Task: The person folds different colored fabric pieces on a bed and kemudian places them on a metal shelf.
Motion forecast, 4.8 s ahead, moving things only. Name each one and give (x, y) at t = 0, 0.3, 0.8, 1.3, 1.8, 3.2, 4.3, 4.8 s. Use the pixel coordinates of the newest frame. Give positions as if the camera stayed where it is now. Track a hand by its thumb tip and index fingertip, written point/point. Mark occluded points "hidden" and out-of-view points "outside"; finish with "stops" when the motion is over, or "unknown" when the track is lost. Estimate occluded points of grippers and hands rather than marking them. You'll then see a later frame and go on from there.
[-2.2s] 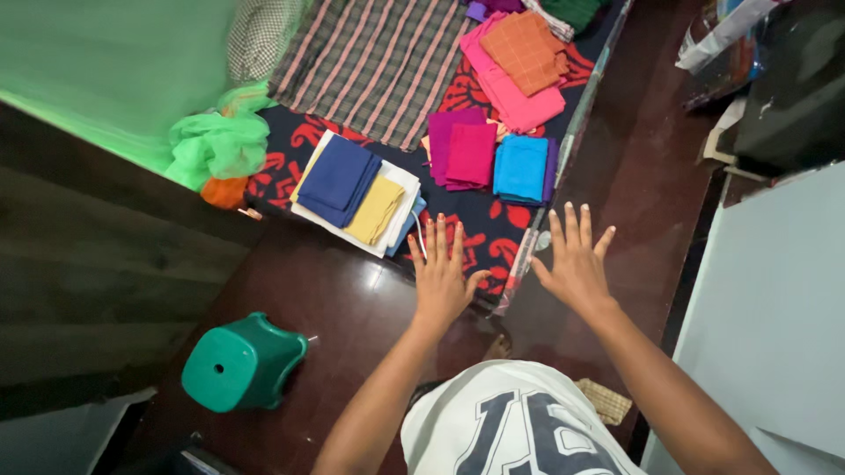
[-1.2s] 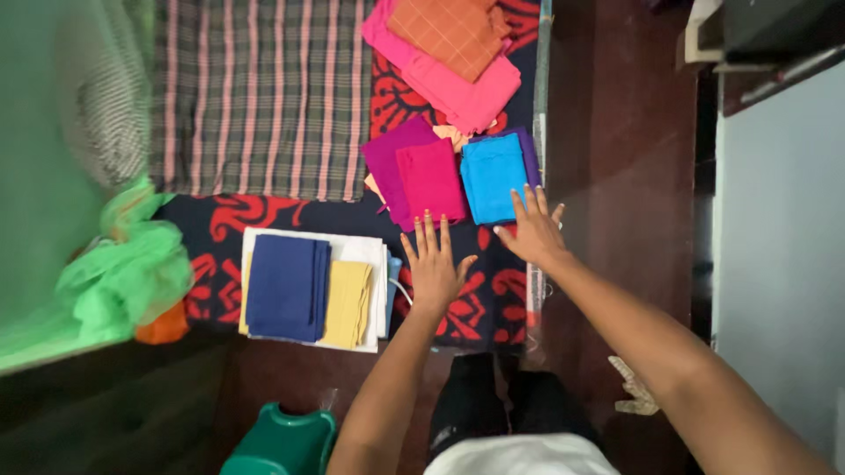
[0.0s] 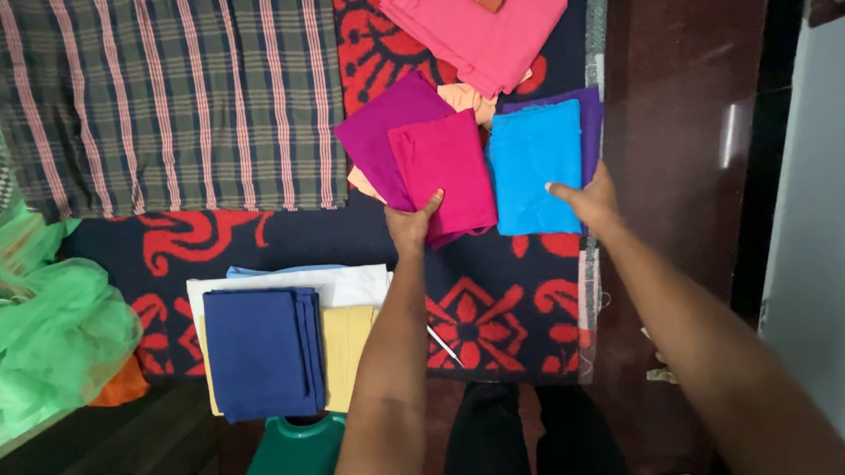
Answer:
folded turquoise and purple fabric stack: (541, 165) (561, 175) (446, 175) (445, 169) (399, 189) (424, 177) (533, 457) outside
folded pink and magenta fabric stack: (422, 161) (426, 165) (388, 119) (385, 109) (411, 135) (484, 168) outside outside
left hand: (442, 193)/(415, 189) (442, 192)/(415, 194) (417, 192)/(419, 189) (427, 172)/(370, 174) (392, 168)/(362, 175) (471, 203)/(404, 160) outside outside
right hand: (551, 186)/(574, 155) (567, 202)/(603, 163) (471, 186)/(484, 143) (486, 135)/(471, 136) (435, 172)/(450, 143) (495, 175)/(482, 175) outside outside

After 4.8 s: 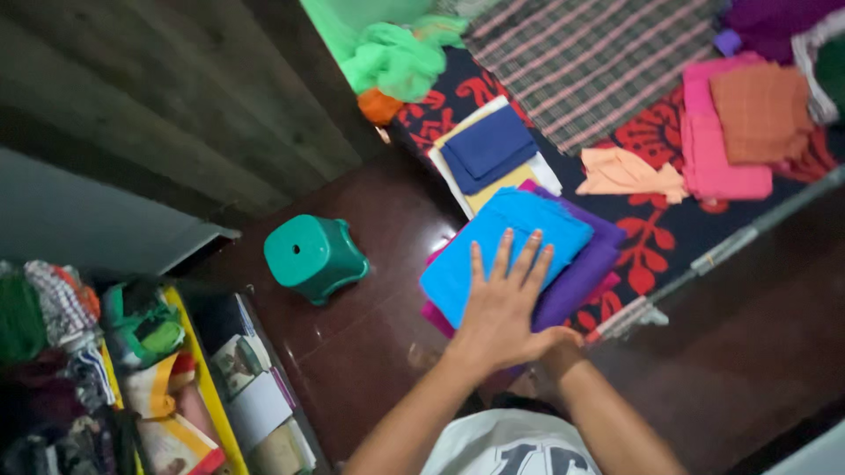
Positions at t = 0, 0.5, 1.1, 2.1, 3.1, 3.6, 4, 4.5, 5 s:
folded turquoise and purple fabric stack: (515, 259) (317, 351) outside outside outside outside outside outside outside
folded pink and magenta fabric stack: (438, 310) (264, 442) outside outside outside outside outside outside outside
left hand: (582, 340)/(547, 244) (384, 384)/(322, 315) outside outside outside outside outside outside unknown
right hand: (562, 279)/(530, 245) (380, 334)/(346, 301) outside outside outside outside outside outside outside

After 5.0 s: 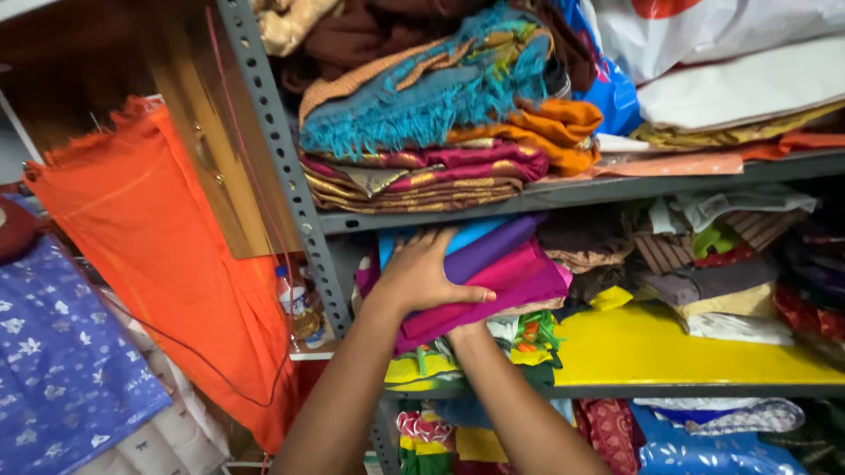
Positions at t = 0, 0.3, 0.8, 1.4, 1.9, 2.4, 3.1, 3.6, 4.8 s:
folded turquoise and purple fabric stack: (462, 245) (464, 249) (462, 280) (459, 315) outside hidden hidden hidden hidden
folded pink and magenta fabric stack: (504, 285) (493, 270) (490, 284) (517, 345) outside outside hidden hidden hidden
left hand: (487, 303)/(454, 224) (477, 306)/(451, 235) (469, 293)/(451, 250) (471, 373)/(449, 303) outside unknown
right hand: (481, 254)/(443, 226) (481, 290)/(446, 233) (483, 277)/(470, 254) (507, 333)/(476, 306) outside unknown

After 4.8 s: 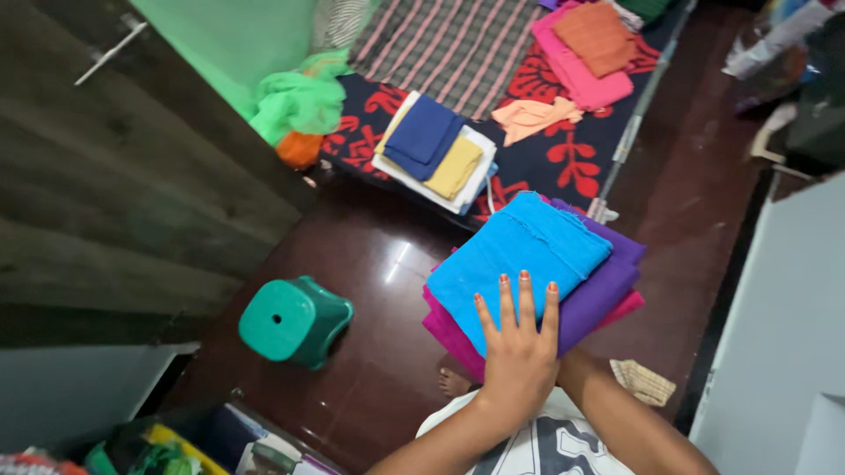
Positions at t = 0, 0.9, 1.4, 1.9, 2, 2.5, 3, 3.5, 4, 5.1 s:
folded turquoise and purple fabric stack: (531, 270) (626, 286) (606, 264) (578, 179) (574, 163) (552, 170) (542, 179) stops
folded pink and magenta fabric stack: (452, 332) (658, 376) (602, 327) (576, 215) (570, 194) (550, 133) (564, 215) stops
left hand: (551, 336)/(551, 284) (546, 258)/(578, 255) (553, 242)/(557, 238) (567, 157)/(553, 157) (566, 143)/(554, 143) (550, 183)/(528, 165) (561, 172)/(542, 149) (611, 196)/(617, 144) (636, 235)/(636, 170) (647, 204)/(642, 142)
right hand: (534, 299)/(493, 297) (722, 255)/(646, 258) (687, 241)/(628, 253) (614, 164)/(602, 170) (606, 152)/(596, 156) (570, 177)/(583, 167) (587, 170)/(603, 153) (631, 190)/(650, 155) (649, 222)/(672, 175) (626, 205)/(672, 163)

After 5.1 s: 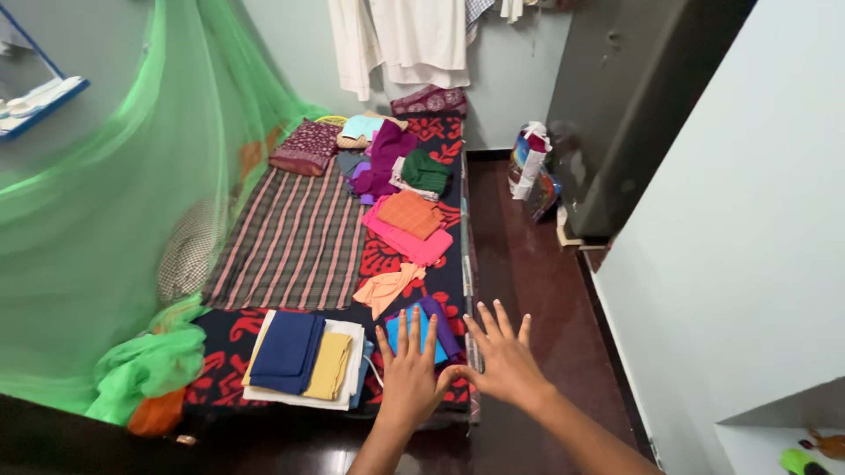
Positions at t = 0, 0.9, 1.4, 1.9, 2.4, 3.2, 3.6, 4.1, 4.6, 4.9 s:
left hand: (463, 367)/(430, 315) (465, 335)/(438, 284) (465, 322)/(438, 268) (472, 331)/(446, 275) (468, 353)/(442, 298) (460, 364)/(435, 312) (460, 364)/(436, 312) (459, 366)/(432, 315) stops
right hand: (452, 372)/(470, 317) (468, 327)/(487, 274) (472, 316)/(489, 264) (475, 318)/(491, 266) (475, 345)/(490, 292) (484, 354)/(497, 303) (488, 352)/(502, 302) stops

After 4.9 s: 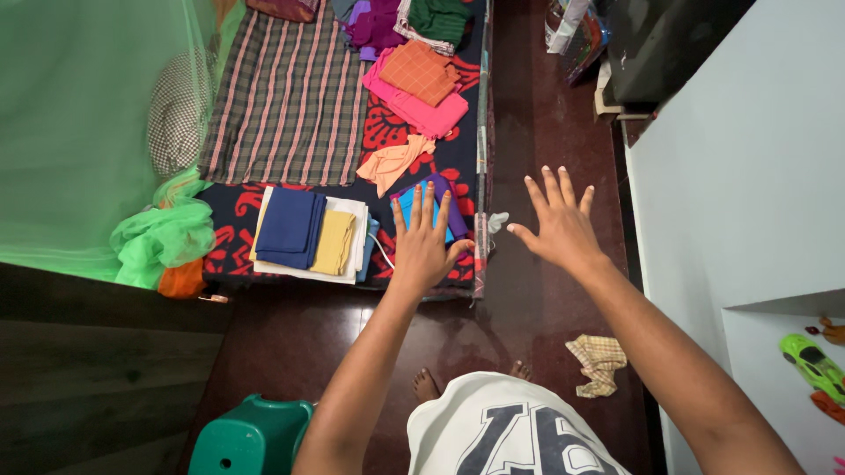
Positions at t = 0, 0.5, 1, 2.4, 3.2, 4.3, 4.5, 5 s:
left hand: (473, 243)/(444, 190) (454, 270)/(421, 222) (369, 312)/(329, 275) (216, 256)/(192, 221) (249, 212)/(252, 193) (260, 205)/(259, 183) stops
right hand: (512, 230)/(531, 177) (486, 255)/(498, 204) (403, 289)/(405, 241) (272, 240)/(286, 206) (261, 216)/(277, 195) (264, 205)/(274, 184) (264, 210)/(274, 191) (259, 210)/(269, 191)

